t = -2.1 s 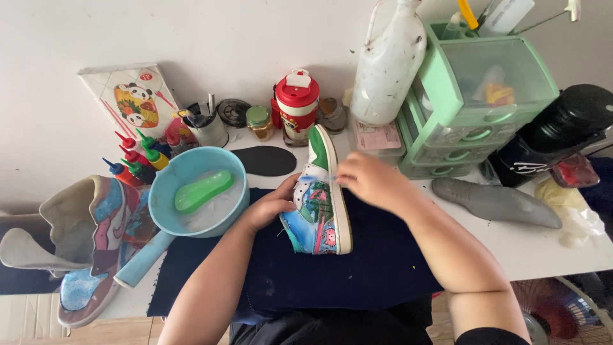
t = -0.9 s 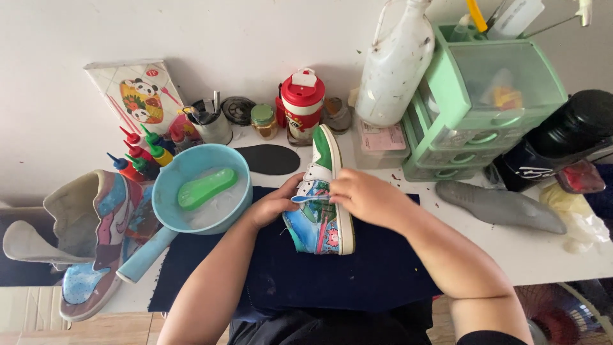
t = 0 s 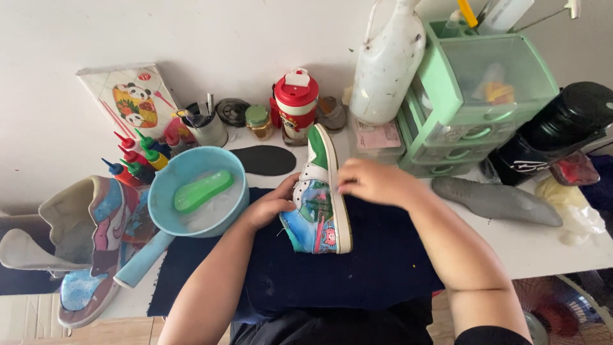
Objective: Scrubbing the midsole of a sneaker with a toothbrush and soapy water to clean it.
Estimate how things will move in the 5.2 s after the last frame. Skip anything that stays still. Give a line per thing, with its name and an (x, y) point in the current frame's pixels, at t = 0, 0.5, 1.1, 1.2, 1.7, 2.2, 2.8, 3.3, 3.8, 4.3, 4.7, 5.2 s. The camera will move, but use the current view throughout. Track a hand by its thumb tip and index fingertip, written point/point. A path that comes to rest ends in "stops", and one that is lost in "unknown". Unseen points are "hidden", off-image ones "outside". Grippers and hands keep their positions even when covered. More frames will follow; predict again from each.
blue and white toothbrush: (333, 193) (343, 177) (338, 190) (329, 210) (329, 207) (326, 206) (334, 190) (344, 176) (351, 167) (345, 175) (350, 173) (358, 170)
right hand: (340, 194)/(345, 192) (352, 180)/(355, 181) (344, 191)/(348, 190) (335, 211)/(341, 209) (336, 207)/(343, 206) (333, 208)/(341, 205) (340, 194)/(346, 192) (352, 180)/(355, 180) (359, 168)/(359, 172) (356, 176)/(354, 177) (360, 173)/(359, 175) (368, 169)/(369, 174)

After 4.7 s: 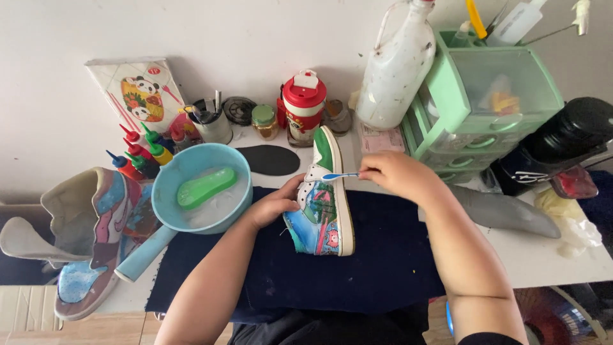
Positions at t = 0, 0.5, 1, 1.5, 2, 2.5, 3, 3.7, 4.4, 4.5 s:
blue and white toothbrush: (354, 174) (362, 173) (348, 172) (331, 180) (326, 188) (334, 177) (334, 171) (347, 170) (343, 200) (352, 182)
right hand: (364, 175)/(363, 177) (373, 172)/(373, 177) (356, 172)/(365, 181) (344, 184)/(336, 178) (342, 195)/(335, 188) (347, 182)/(342, 180) (345, 177)/(344, 175) (357, 175)/(354, 174) (352, 202)/(352, 203) (363, 183)/(361, 187)

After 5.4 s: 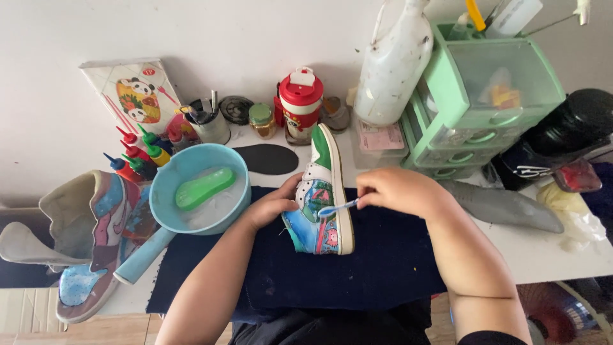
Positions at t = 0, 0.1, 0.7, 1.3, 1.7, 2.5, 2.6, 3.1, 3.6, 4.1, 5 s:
blue and white toothbrush: (351, 204) (347, 208) (339, 236) (352, 215) (355, 208) (343, 213) (351, 194) (352, 193) (347, 198) (341, 205) (335, 206)
right hand: (360, 206)/(363, 203) (357, 212)/(362, 207) (346, 239)/(354, 229) (358, 219)/(365, 209) (364, 211)/(372, 206) (350, 213)/(358, 211) (361, 198)/(368, 196) (361, 192)/(368, 194) (359, 199)/(364, 201) (351, 207)/(356, 208) (345, 207)/(348, 207)

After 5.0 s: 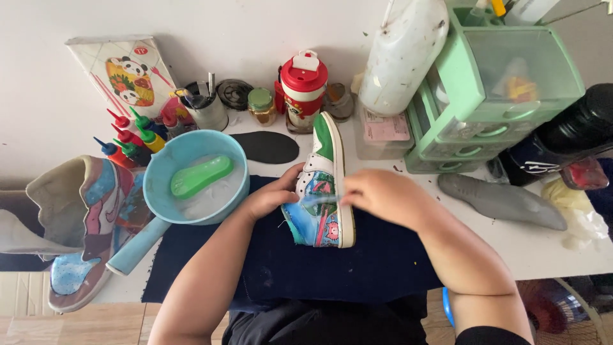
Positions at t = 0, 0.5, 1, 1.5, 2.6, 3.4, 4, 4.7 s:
blue and white toothbrush: (335, 198) (330, 199) (333, 191) (342, 177) (335, 169) (337, 169) (331, 175) (326, 191)
right hand: (345, 200)/(349, 200) (342, 199)/(348, 202) (343, 192)/(348, 192) (351, 179)/(354, 180) (341, 174)/(356, 178) (347, 176)/(354, 177) (342, 180)/(351, 183) (339, 194)/(347, 194)

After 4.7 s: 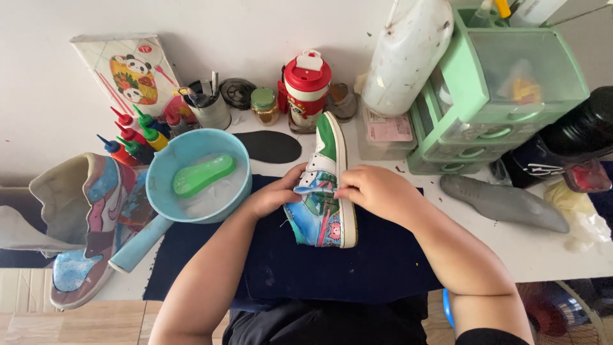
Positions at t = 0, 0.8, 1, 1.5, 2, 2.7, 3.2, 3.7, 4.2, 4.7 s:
green, white and blue painted sneaker: (325, 190) (325, 190) (325, 189) (325, 189) (324, 189) (324, 190) (328, 193) (332, 195) (323, 185) (331, 170)
blue and white toothbrush: (328, 191) (331, 196) (338, 186) (339, 190) (329, 199) (344, 166) (298, 184) (307, 176) (301, 151) (326, 135)
left hand: (300, 196)/(314, 162) (299, 196)/(315, 163) (300, 195)/(316, 162) (300, 196)/(316, 162) (298, 196)/(315, 163) (302, 195)/(315, 160) (304, 196)/(317, 166) (309, 191)/(318, 176) (293, 161)/(299, 151) (282, 148)/(300, 151)
right hand: (341, 194)/(349, 195) (346, 197)/(349, 198) (349, 187)/(357, 188) (350, 189)/(359, 192) (341, 201)/(350, 202) (353, 176)/(352, 160) (300, 188)/(302, 180) (322, 194)/(307, 175) (308, 175)/(310, 151) (322, 163)/(337, 150)

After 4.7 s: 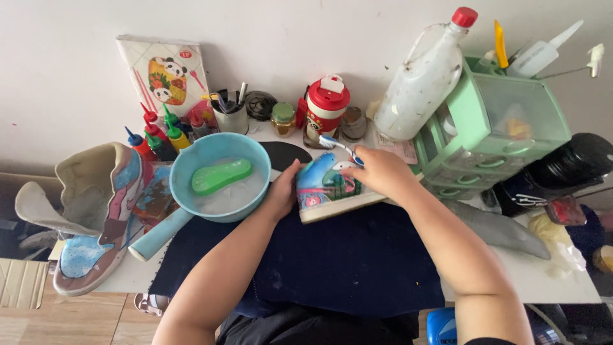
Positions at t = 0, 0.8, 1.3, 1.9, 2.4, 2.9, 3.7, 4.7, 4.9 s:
blue and white toothbrush: (348, 150) (343, 194) (328, 210) (346, 197) (340, 200) (326, 209) (343, 202) (352, 194) (345, 201)
right hand: (342, 175)/(356, 165) (356, 205)/(346, 197) (349, 223)/(329, 213) (366, 212)/(348, 201) (356, 212)/(337, 199) (347, 222)/(327, 211) (365, 217)/(344, 205) (367, 207)/(350, 197) (358, 215)/(341, 207)

